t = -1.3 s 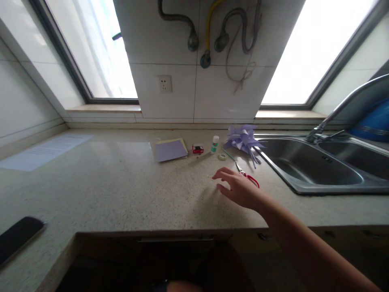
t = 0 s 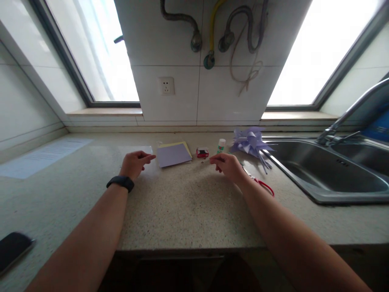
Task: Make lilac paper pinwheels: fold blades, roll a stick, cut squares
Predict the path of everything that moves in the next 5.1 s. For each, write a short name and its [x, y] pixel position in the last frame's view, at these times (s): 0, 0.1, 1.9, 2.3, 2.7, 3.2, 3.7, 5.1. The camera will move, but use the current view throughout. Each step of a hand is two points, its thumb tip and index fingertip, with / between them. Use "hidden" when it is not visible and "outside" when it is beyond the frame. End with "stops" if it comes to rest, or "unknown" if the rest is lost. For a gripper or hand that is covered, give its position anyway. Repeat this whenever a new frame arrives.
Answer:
lilac paper square: [173, 155] [173, 155] [171, 155] [167, 154] [151, 141] [136, 140] stops
lilac paper square: hidden hidden [171, 166] [171, 166] [171, 166] [164, 155] hidden [170, 159]
left hand: [152, 157]/[150, 157] [152, 158]/[150, 157] [165, 160]/[164, 157] [157, 154]/[155, 149] [135, 144]/[131, 141] [123, 142]/[119, 142] [125, 142]/[122, 142] [125, 146]/[120, 140]

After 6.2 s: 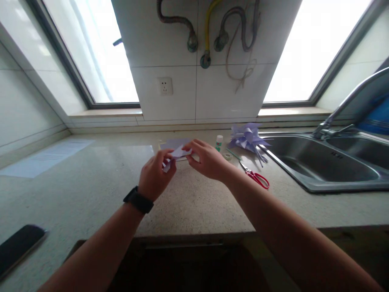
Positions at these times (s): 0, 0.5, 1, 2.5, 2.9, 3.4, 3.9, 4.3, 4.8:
lilac paper square: [178, 153] [189, 180] [189, 177] stops
left hand: [173, 164]/[173, 152] [200, 200]/[203, 188] [188, 202]/[189, 182] [186, 195]/[189, 194] [187, 195]/[189, 195] [187, 198]/[189, 194] [189, 200]/[192, 199] [189, 200]/[190, 201] [188, 200]/[188, 201]
right hand: [189, 158]/[183, 152] [206, 198]/[202, 194] [196, 185]/[192, 182] [197, 199]/[194, 187] [198, 193]/[197, 194] [197, 199]/[196, 197] stops

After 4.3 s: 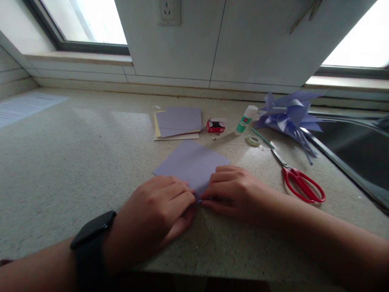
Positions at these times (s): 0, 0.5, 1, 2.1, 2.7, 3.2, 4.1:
right hand: [204, 205]/[204, 204] [205, 205]/[205, 203] [204, 207]/[212, 207] [204, 201]/[208, 203] [205, 203]/[212, 206] [205, 205]/[205, 205] [206, 204]/[207, 206]

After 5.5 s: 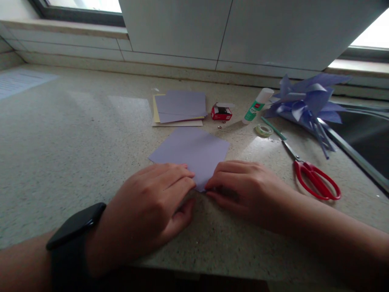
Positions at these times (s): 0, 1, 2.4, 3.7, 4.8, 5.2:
lilac paper square: [191, 153] [190, 153] [190, 153] [190, 151] [185, 144] [185, 143]
left hand: [193, 198]/[197, 188] [191, 199]/[197, 188] [193, 203]/[203, 190] [189, 198]/[199, 176] [184, 192]/[189, 159] [183, 191]/[193, 162]
right hand: [213, 193]/[207, 193] [221, 203]/[220, 207] [216, 221]/[209, 197] [208, 223]/[205, 185] [194, 211]/[193, 158] [191, 207]/[192, 152]

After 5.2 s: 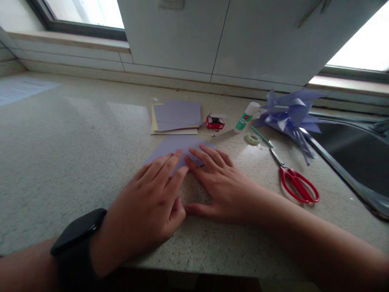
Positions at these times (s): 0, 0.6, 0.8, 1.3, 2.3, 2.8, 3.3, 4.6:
left hand: [178, 196]/[188, 169] [180, 196]/[189, 169] [180, 196]/[187, 166] [179, 195]/[187, 167] [178, 193]/[186, 166] [178, 193]/[187, 166] [178, 193]/[187, 166] [183, 198]/[194, 183]
right hand: [186, 211]/[187, 159] [197, 214]/[190, 168] [193, 212]/[188, 164] [193, 205]/[187, 174] [197, 190]/[186, 185] [200, 190]/[193, 188] [200, 190]/[194, 189] [209, 203]/[197, 198]

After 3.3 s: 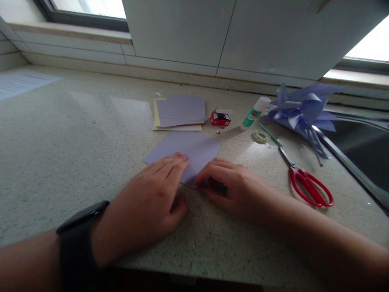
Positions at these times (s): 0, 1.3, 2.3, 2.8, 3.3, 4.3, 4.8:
left hand: [181, 192]/[190, 165] [186, 198]/[198, 182] [182, 200]/[198, 185] [184, 202]/[199, 183] [184, 201]/[199, 182] [183, 202]/[196, 176] [188, 204]/[197, 182]
right hand: [205, 190]/[198, 188] [214, 204]/[201, 198] [224, 195]/[201, 189] [225, 195]/[201, 186] [222, 196]/[199, 182] [222, 194]/[199, 176] [220, 193]/[197, 176]

